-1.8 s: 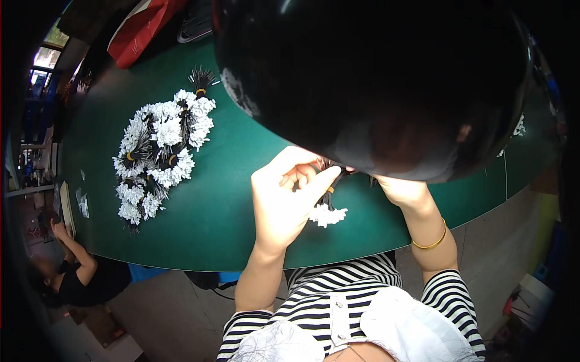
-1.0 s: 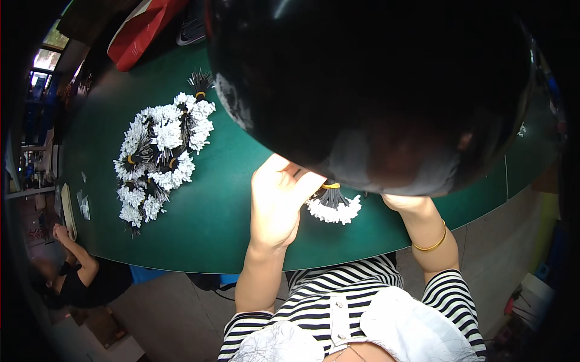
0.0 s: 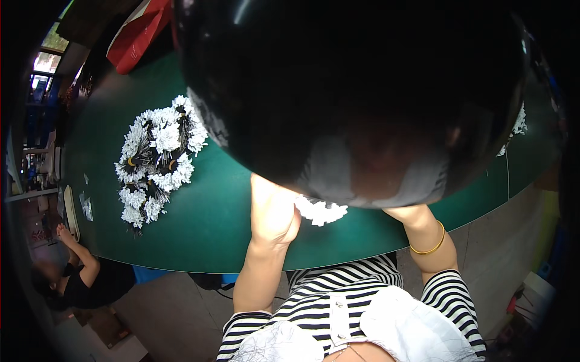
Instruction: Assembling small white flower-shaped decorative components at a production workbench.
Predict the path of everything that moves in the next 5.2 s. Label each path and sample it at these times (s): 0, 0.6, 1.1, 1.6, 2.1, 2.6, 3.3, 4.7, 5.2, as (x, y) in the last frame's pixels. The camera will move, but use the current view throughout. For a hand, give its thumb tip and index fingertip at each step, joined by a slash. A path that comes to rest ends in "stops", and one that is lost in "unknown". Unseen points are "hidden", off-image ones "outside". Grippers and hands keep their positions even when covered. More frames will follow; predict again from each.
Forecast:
bundle of black wires with white tips: (320, 206) (324, 206) (316, 202) (311, 201) (308, 205) (309, 208) (315, 209) (318, 203) (306, 210)
left hand: (301, 170)/(304, 160) (324, 176)/(319, 173) (319, 173)/(319, 169) (310, 168)/(311, 162) (308, 176)/(303, 177) (307, 179)/(302, 182) (303, 176)/(297, 178) (309, 180)/(309, 170) (282, 163)/(299, 156)
right hand: (340, 155)/(346, 142) (343, 160)/(349, 147) (341, 168)/(347, 158) (342, 159)/(338, 151) (346, 159)/(343, 153) (346, 160)/(343, 154) (346, 159)/(348, 155) (349, 171)/(336, 156) (338, 167)/(326, 150)

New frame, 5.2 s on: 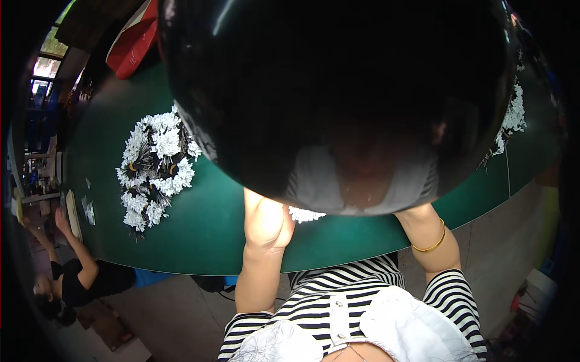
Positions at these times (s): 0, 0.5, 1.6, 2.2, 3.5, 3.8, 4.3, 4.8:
bundle of black wires with white tips: (305, 213) (313, 208) (313, 172) (297, 188) (295, 191) (291, 190) (175, 183) (134, 116)
metal tweezers: hidden hidden (366, 166) hidden hidden hidden (359, 164) (336, 158)
left hand: (280, 167)/(297, 160) (282, 161)/(305, 156) (302, 165)/(313, 148) (302, 169)/(306, 168) (302, 168)/(305, 173) (300, 170)/(304, 172) (163, 169)/(139, 152) (157, 144)/(245, 177)
right hand: (335, 170)/(323, 153) (342, 172)/(329, 153) (339, 143)/(338, 147) (331, 160)/(333, 157) (323, 172)/(325, 163) (329, 167)/(327, 162) (338, 154)/(333, 156) (326, 157)/(318, 147)

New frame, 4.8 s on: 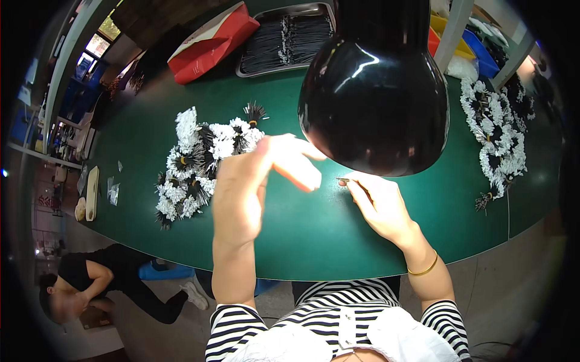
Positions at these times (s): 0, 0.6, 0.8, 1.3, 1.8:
metal tweezers: (359, 186) (348, 188) (345, 189) (349, 189) (353, 184)
left hand: (258, 139)/(303, 177) (376, 241)/(394, 224) (458, 338)/(484, 309) unknown
right hand: (352, 184)/(346, 176) (352, 192)/(350, 187) (338, 190)/(338, 185) (344, 189)/(343, 184) (348, 184)/(347, 180)

